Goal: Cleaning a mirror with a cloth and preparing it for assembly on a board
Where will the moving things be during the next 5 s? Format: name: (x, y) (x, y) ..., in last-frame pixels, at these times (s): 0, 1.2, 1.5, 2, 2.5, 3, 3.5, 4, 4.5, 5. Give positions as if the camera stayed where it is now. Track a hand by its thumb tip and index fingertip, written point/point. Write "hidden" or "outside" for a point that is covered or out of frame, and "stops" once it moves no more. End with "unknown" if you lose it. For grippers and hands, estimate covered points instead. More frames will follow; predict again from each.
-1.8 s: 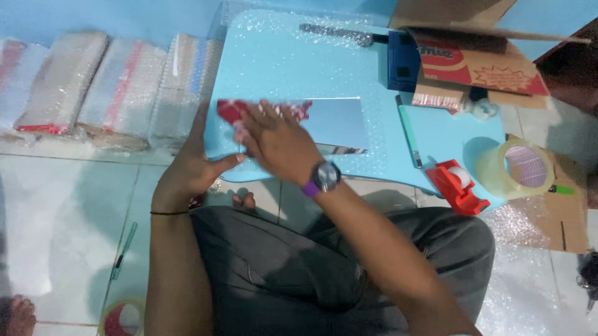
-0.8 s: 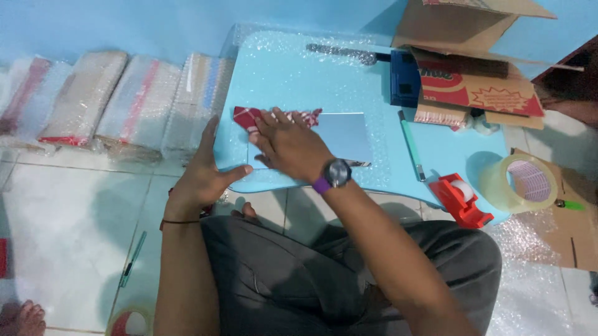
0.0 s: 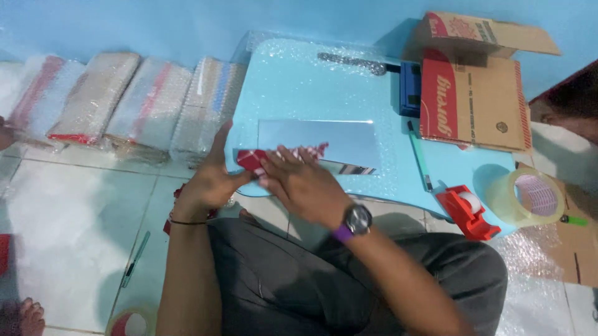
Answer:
red and white checked cloth: (274, 159) (292, 131) (291, 154) (298, 139) (300, 129) (304, 125) (315, 117) (320, 124) (327, 131) (323, 151)
left hand: (260, 170)/(229, 119) (262, 167)/(232, 117) (260, 172)/(243, 121) (258, 172)/(256, 138) (259, 168)/(258, 136) (258, 171)/(255, 138) stops
right hand: (260, 183)/(260, 163) (281, 151)/(279, 129) (280, 181)/(278, 156) (286, 163)/(284, 138) (284, 150)/(288, 126) (286, 145)/(292, 121) (293, 138)/(303, 113) (300, 143)/(305, 120) (313, 147)/(315, 126) (314, 169)/(311, 150)

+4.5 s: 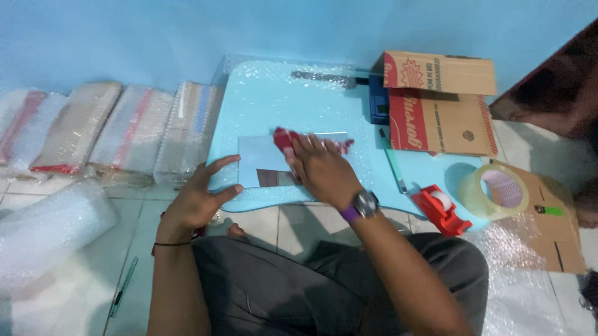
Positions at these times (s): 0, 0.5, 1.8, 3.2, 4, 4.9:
red and white checked cloth: (304, 145) (301, 164) (304, 141) (324, 157) (337, 160) (341, 144)
right hand: (291, 160)/(293, 141) (294, 181)/(291, 163) (297, 155)/(295, 138) (308, 174)/(313, 155) (325, 178)/(327, 159) (316, 162)/(323, 141)

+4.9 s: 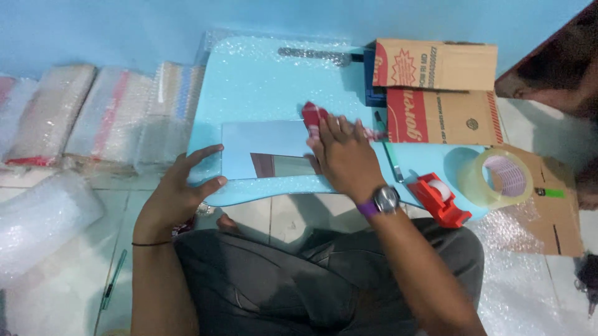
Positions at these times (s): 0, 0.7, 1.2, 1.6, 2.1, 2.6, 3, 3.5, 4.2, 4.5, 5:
red and white checked cloth: (332, 126) (334, 147) (332, 147) (245, 172) (347, 165) (240, 169) (333, 164) (337, 115) (327, 132) (276, 125) (325, 121)
right hand: (305, 147)/(313, 123) (319, 164)/(326, 141) (311, 163)/(320, 147) (214, 201)/(231, 173) (329, 183)/(340, 168) (215, 197)/(228, 172) (319, 182)/(326, 167) (311, 127)/(325, 114) (299, 151)/(316, 130) (235, 149)/(262, 124) (316, 139)/(323, 124)

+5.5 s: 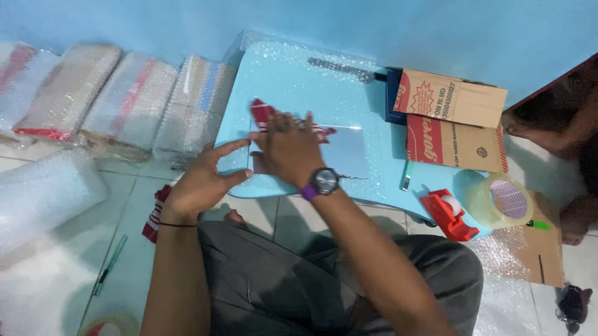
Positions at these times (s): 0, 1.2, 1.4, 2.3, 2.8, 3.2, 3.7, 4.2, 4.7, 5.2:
red and white checked cloth: (280, 122) (259, 143) (261, 166) (270, 156) (270, 162) (294, 151) (288, 158) (288, 155) (288, 157) (282, 158)
left hand: (251, 170)/(248, 136) (240, 164)/(218, 121) (240, 165)/(220, 121) (240, 166)/(219, 125) (239, 166)/(220, 125) (241, 164)/(234, 123) (246, 171)/(246, 134) stops
right hand: (248, 138)/(266, 121) (246, 167)/(248, 142) (246, 199)/(248, 168) (267, 167)/(262, 160) (270, 179)/(267, 174) (291, 157)/(278, 148) (262, 173)/(260, 175) (260, 171)/(258, 171) (260, 172)/(257, 171) (255, 174)/(253, 172)

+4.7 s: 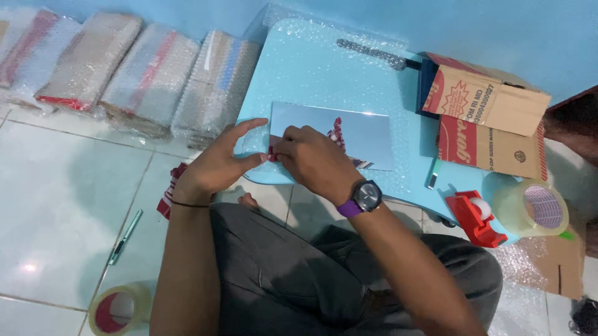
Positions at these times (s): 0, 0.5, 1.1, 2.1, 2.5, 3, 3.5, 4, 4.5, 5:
red and white checked cloth: (309, 143) (303, 144) (370, 157) (368, 156) (307, 143) (305, 134) (309, 140) (306, 120) (307, 108) (309, 150)
right hand: (280, 157)/(276, 155) (274, 158)/(272, 157) (344, 168)/(337, 166) (340, 164)/(337, 163) (275, 153)/(272, 154) (272, 144)/(271, 145) (277, 155)/(278, 153) (277, 130)/(278, 130) (281, 113)/(278, 109) (278, 162)/(276, 160)

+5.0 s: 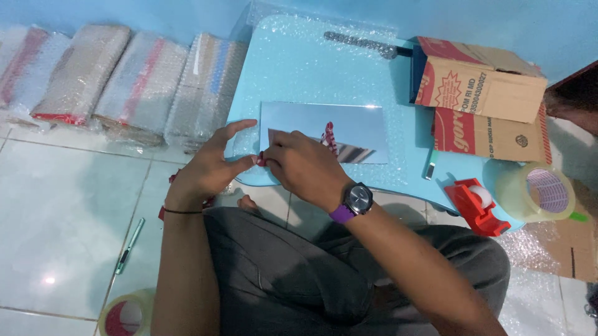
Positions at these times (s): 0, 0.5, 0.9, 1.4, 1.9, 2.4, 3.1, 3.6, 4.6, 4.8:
red and white checked cloth: (301, 147) (303, 105) (294, 99) (294, 106) (296, 114) (317, 104) (373, 112) (382, 129) (378, 132) (397, 157)
right hand: (270, 162)/(268, 160) (277, 113)/(274, 110) (265, 103)/(262, 103) (264, 110)/(260, 109) (265, 119)/(263, 118) (288, 105)/(286, 103) (371, 113)/(369, 112) (383, 135)/(379, 131) (381, 138)/(378, 134) (385, 159)/(382, 157)

